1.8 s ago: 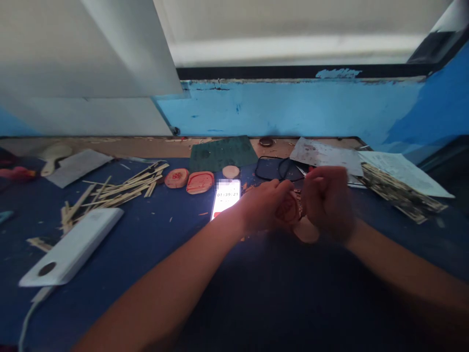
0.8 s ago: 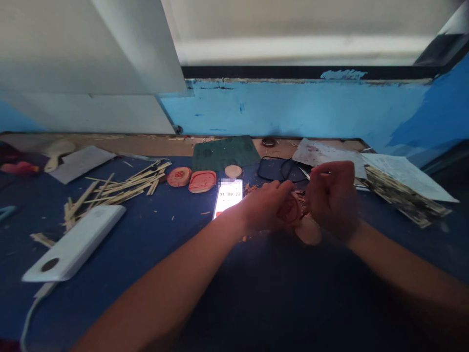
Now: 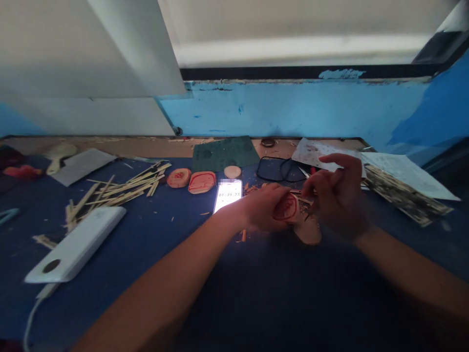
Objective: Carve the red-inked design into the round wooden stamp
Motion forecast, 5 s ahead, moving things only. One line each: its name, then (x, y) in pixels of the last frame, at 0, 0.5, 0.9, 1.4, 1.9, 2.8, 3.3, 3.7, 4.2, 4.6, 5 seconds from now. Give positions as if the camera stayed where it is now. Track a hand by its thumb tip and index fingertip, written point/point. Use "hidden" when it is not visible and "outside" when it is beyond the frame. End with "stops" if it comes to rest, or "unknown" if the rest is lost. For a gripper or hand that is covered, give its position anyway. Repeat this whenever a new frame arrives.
thin metal carving tool: (311, 209) (314, 218) (313, 220) (306, 219) (303, 221) (305, 220) (304, 221) hidden hidden hidden hidden
left hand: (293, 228)/(294, 199) (297, 231)/(299, 202) (297, 232)/(297, 204) (294, 233)/(296, 207) (294, 231)/(294, 212) stops
right hand: (313, 177)/(320, 164) (329, 170)/(316, 187) (319, 192)/(314, 190) (325, 205)/(321, 205) (312, 194)/(318, 220) (315, 187)/(332, 214) (300, 187)/(316, 215) (302, 181)/(315, 213) stops

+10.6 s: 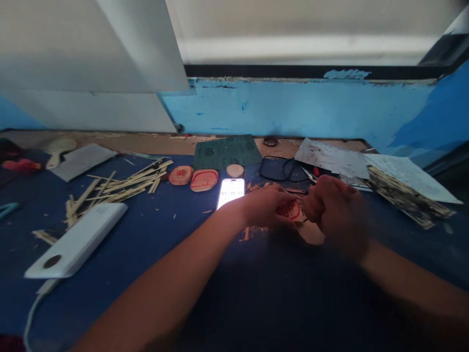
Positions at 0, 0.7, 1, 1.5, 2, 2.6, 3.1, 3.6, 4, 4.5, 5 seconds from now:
thin metal carving tool: (306, 218) (308, 213) hidden hidden hidden hidden (306, 215) (314, 211) (321, 218) (314, 220) hidden
left hand: (296, 228)/(297, 208) (299, 225)/(302, 208) (299, 224)/(299, 216) (298, 224)/(300, 216) (298, 225)/(298, 217) (297, 224)/(296, 217) (298, 225)/(301, 211) (301, 229)/(303, 199) (303, 231)/(310, 205) (293, 234)/(298, 210) (299, 235)/(296, 224)
right hand: (309, 177)/(319, 208) (315, 172)/(337, 201) (306, 174)/(322, 204) (303, 178)/(317, 206) (304, 178)/(317, 206) (301, 180)/(313, 209) (310, 174)/(324, 202) (320, 170)/(336, 202) (313, 183)/(330, 212) (312, 177)/(328, 205) (308, 182)/(316, 212)

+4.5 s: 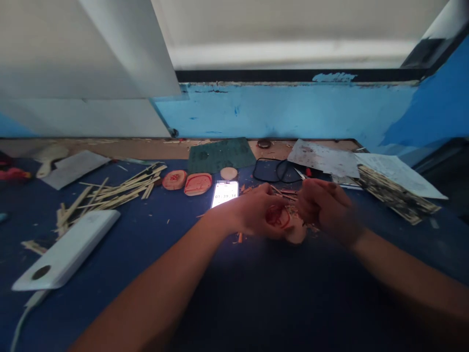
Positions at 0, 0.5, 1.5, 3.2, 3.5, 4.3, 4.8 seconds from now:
thin metal carving tool: (304, 222) hidden hidden (312, 192) (310, 208) (302, 221) (297, 217)
left hand: (286, 237)/(291, 212) (291, 237)/(289, 227) (289, 235)/(292, 224) (259, 180)/(253, 182) (299, 223)/(281, 209) (288, 230)/(297, 216) (287, 226)/(298, 220)
right hand: (300, 180)/(318, 207) (297, 186)/(306, 214) (297, 181)/(310, 211) (296, 194)/(295, 190) (308, 186)/(313, 175) (299, 194)/(301, 190) (294, 192)/(286, 188)

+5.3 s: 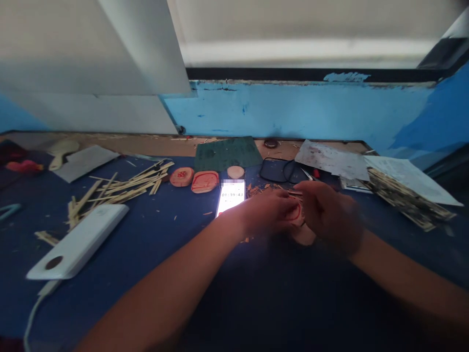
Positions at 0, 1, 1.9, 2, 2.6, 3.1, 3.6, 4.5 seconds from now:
round wooden stamp with red-inked design: (292, 211) (292, 201) (296, 194) (297, 193) (297, 199) (296, 217) (296, 216) (290, 211)
thin metal carving tool: (304, 219) (315, 218) (315, 221) (314, 221) (310, 168) (319, 216) (309, 223) (316, 209)
left hand: (295, 227)/(299, 218) (303, 211)/(294, 206) (309, 201)/(305, 209) (310, 201)/(306, 208) (299, 210)/(311, 198) (304, 233)/(312, 227) (303, 232)/(307, 227) (295, 237)/(296, 195)
right hand: (304, 195)/(295, 192) (311, 185)/(308, 182) (310, 186)/(311, 189) (310, 186)/(311, 189) (315, 173)/(314, 168) (315, 184)/(328, 199) (304, 197)/(317, 215) (317, 177)/(321, 159)

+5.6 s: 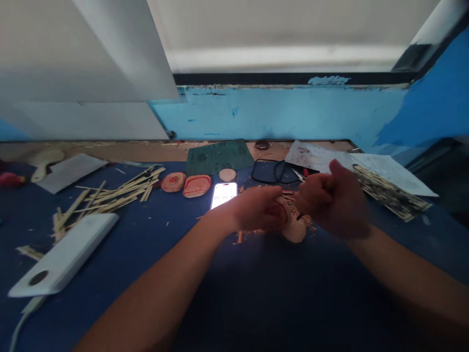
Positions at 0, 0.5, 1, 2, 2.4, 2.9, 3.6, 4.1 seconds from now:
left hand: (279, 224)/(280, 210) (278, 222)/(281, 210) (281, 222)/(280, 210) (275, 231)/(279, 192) (287, 230)/(289, 198) (287, 236)/(293, 203) (284, 238)/(286, 205) (282, 238)/(284, 203)
right hand: (327, 158)/(332, 203) (317, 156)/(322, 198) (313, 158)/(318, 198) (298, 177)/(301, 197) (321, 170)/(319, 208) (312, 173)/(317, 200) (302, 183)/(307, 205) (301, 184)/(309, 205)

